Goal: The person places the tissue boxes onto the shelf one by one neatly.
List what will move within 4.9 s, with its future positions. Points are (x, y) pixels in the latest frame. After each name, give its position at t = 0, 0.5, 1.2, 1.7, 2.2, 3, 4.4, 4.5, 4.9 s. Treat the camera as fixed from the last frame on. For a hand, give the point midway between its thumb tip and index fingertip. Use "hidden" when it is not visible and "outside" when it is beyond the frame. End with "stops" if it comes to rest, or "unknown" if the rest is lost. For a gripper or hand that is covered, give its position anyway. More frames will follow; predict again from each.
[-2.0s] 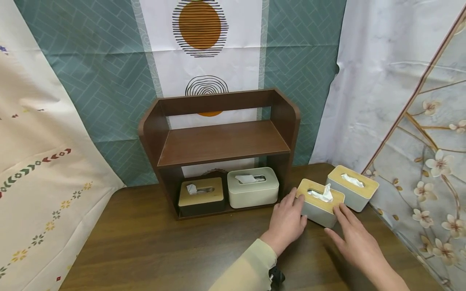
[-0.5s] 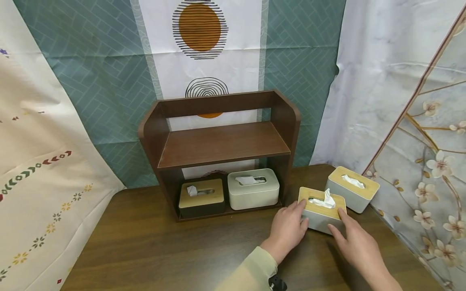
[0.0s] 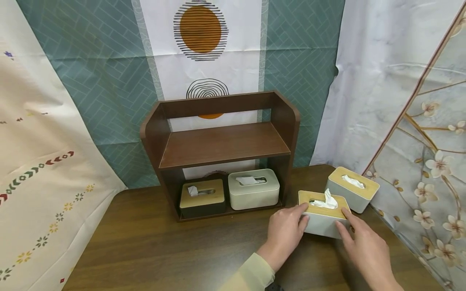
white tissue box with bamboo lid, tissue sticking up: (323, 213) (322, 212) (313, 203) (299, 191) (285, 176) (270, 151) (260, 137) stops
left hand: (307, 211) (305, 210) (293, 206) (277, 196) (263, 185) (248, 158) (240, 141) (240, 141) (238, 147)
right hand: (339, 216) (337, 216) (331, 209) (315, 196) (303, 182) (287, 153) (277, 136) (279, 137) (280, 143)

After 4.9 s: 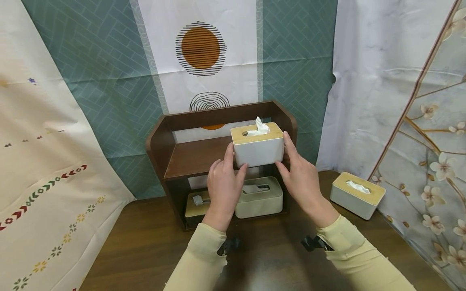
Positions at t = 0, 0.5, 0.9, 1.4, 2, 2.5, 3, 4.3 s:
left hand: (237, 154) (238, 155) (239, 155) (239, 155) (239, 155) (238, 156) (236, 164) (272, 201)
right hand: (278, 149) (278, 148) (278, 148) (277, 147) (277, 147) (278, 147) (281, 156) (308, 200)

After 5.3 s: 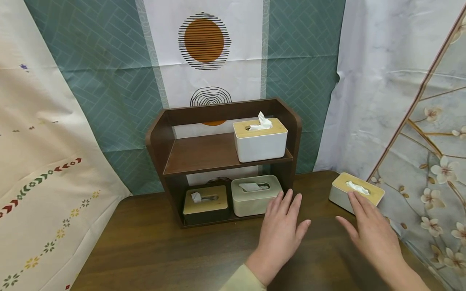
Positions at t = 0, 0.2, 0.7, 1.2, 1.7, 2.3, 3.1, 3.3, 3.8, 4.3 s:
white tissue box with bamboo lid, flattened tissue: (356, 195) (356, 195) (356, 195) (356, 195) (356, 195) (357, 195) (356, 197) (356, 198) (354, 204) (350, 210)
left hand: (303, 208) (308, 208) (317, 211) (321, 212) stops
right hand: (341, 204) (348, 205) (357, 206) (361, 205) (360, 204) (361, 206) (359, 208) (360, 210) (360, 217) (358, 225)

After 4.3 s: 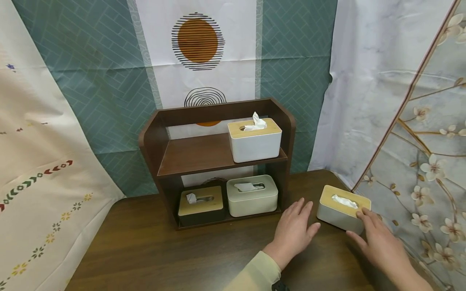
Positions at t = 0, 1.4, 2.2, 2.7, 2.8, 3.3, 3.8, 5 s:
white tissue box with bamboo lid, flattened tissue: (344, 209) (338, 217) (338, 218) (336, 220) (335, 220) (332, 219) (328, 217) (283, 200)
left hand: (313, 213) (319, 219) (320, 221) (318, 220) (317, 219) (314, 220) (307, 219) (259, 212)
right hand: (351, 223) (350, 229) (351, 228) (352, 227) (352, 227) (352, 228) (348, 228) (299, 209)

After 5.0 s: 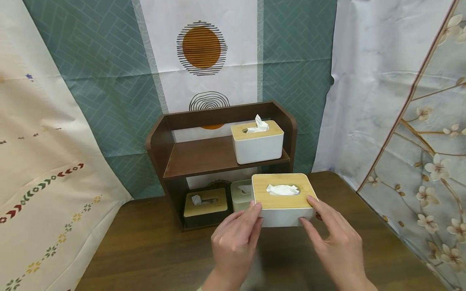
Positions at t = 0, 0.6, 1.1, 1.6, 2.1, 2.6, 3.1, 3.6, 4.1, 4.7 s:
white tissue box with bamboo lid, flattened tissue: (284, 199) (251, 194) (228, 187) (209, 176) (199, 167) (196, 158) (195, 152) stops
left hand: (260, 211) (226, 210) (200, 205) (182, 191) (173, 179) (172, 167) (173, 161) (175, 162) stops
right hand: (300, 208) (272, 204) (248, 197) (226, 185) (216, 173) (210, 163) (209, 156) stops

